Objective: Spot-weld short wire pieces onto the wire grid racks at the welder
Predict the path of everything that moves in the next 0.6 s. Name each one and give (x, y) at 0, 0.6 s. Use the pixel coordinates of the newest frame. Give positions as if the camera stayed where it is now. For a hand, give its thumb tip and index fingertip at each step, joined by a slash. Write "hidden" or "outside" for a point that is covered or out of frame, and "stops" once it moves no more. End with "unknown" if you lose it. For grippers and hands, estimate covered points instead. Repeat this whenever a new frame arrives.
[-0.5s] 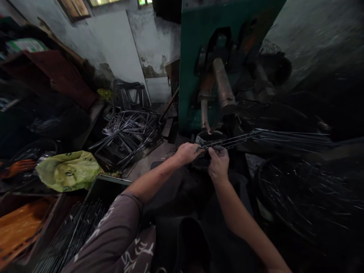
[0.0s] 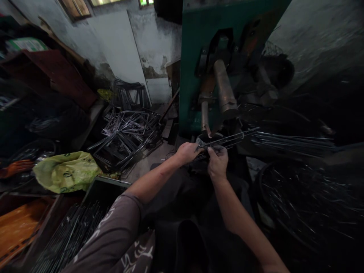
wire grid rack: (226, 140) (219, 138)

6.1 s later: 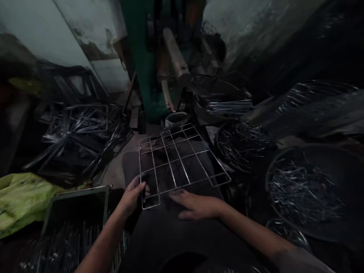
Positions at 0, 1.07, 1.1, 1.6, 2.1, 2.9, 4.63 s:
wire grid rack: (177, 161) (183, 160) (184, 158) (189, 169) (192, 166) (187, 165) hidden
rectangular wire border frame: hidden (241, 101) (246, 102) (222, 122) (199, 154) (188, 162) hidden
left hand: (146, 181)/(145, 174) (155, 170)/(154, 171) (159, 163)/(158, 166) (205, 136)/(208, 135) (161, 193)/(159, 197) (149, 164)/(145, 166) unknown
right hand: (181, 219)/(167, 195) (228, 102)/(231, 103) (229, 103)/(233, 104) (228, 137)/(222, 135) (228, 151)/(226, 148) (217, 156)/(217, 152) (229, 135)/(227, 136)

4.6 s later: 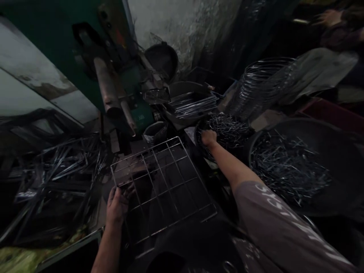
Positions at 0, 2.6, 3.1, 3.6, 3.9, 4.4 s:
short bent wire piece: hidden hidden hidden hidden (215, 119) (205, 140)
right hand: (203, 135)/(203, 136) (211, 122)/(211, 122) (213, 128)/(213, 126) (217, 122)/(218, 121) (216, 124)/(217, 126) unknown

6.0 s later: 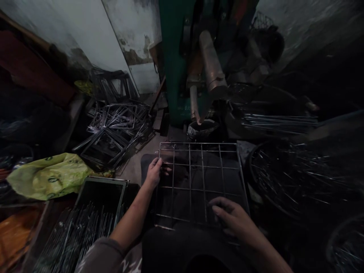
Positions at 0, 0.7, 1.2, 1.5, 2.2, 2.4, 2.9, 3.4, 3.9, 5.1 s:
wire grid rack: (199, 186) (201, 186) (204, 185) (203, 186) (204, 186) (203, 186) (204, 185) (202, 186) (200, 184) (196, 173)
rectangular wire border frame: (199, 182) (200, 182) (205, 181) (203, 182) (205, 182) (204, 182) (205, 181) (203, 182) (201, 180) (196, 170)
short bent wire piece: (213, 209) (219, 215) (204, 152) (200, 152) (202, 152) (205, 154) (207, 153) (199, 152) (198, 153) (191, 143)
left hand: (163, 159)/(162, 161) (162, 156)/(161, 160) (162, 157)/(163, 159) (161, 157)/(162, 159) (159, 158)/(160, 161) (159, 158)/(161, 161) (159, 159)/(160, 162) (158, 159)/(160, 162) (158, 159)/(159, 161) (153, 153)/(156, 156)
right hand: (214, 205)/(211, 206) (220, 201)/(214, 192) (217, 151)/(219, 150) (215, 152)/(221, 148) (215, 152)/(215, 157) (218, 153)/(218, 157) (219, 152)/(220, 152) (212, 155)/(213, 158) (210, 154)/(211, 156) (201, 142)/(202, 145)

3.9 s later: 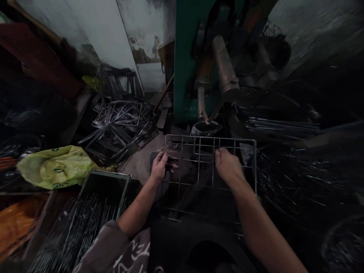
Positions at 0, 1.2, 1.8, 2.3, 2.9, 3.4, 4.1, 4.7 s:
wire grid rack: (206, 180) (202, 170) (206, 167) (205, 166) (209, 172) (222, 165) stops
rectangular wire border frame: (207, 177) (203, 167) (206, 163) (205, 164) (210, 169) (223, 161) (225, 160) (222, 161)
short bent wire piece: (205, 152) (198, 142) (199, 138) (194, 139) (192, 145) (207, 138) stops
left hand: (168, 154)/(167, 157) (163, 148)/(164, 152) (166, 144)/(166, 148) (165, 145)/(165, 149) (167, 146)/(173, 152) (181, 139)/(185, 145) (182, 137)/(187, 143) (182, 135)/(189, 142)
right hand: (217, 153)/(217, 155) (208, 141)/(208, 144) (209, 136)/(210, 138) (201, 142)/(201, 138) (196, 146)/(197, 147) (210, 141)/(211, 142) (212, 139)/(213, 139) (210, 139)/(210, 139)

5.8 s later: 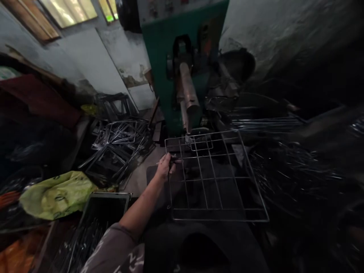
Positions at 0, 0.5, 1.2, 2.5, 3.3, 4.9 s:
wire grid rack: (212, 174) (211, 178) (208, 180) (208, 170) (198, 171) (185, 162)
rectangular wire border frame: (212, 171) (211, 175) (208, 176) (208, 166) (197, 168) (184, 161)
short bent wire piece: (202, 146) (204, 149) (201, 149) (199, 140) (188, 143) (178, 138)
left hand: (170, 153)/(174, 157) (170, 154)/(175, 159) (167, 155)/(174, 161) (166, 147)/(172, 154) (157, 156)/(162, 162) (156, 166)/(164, 171)

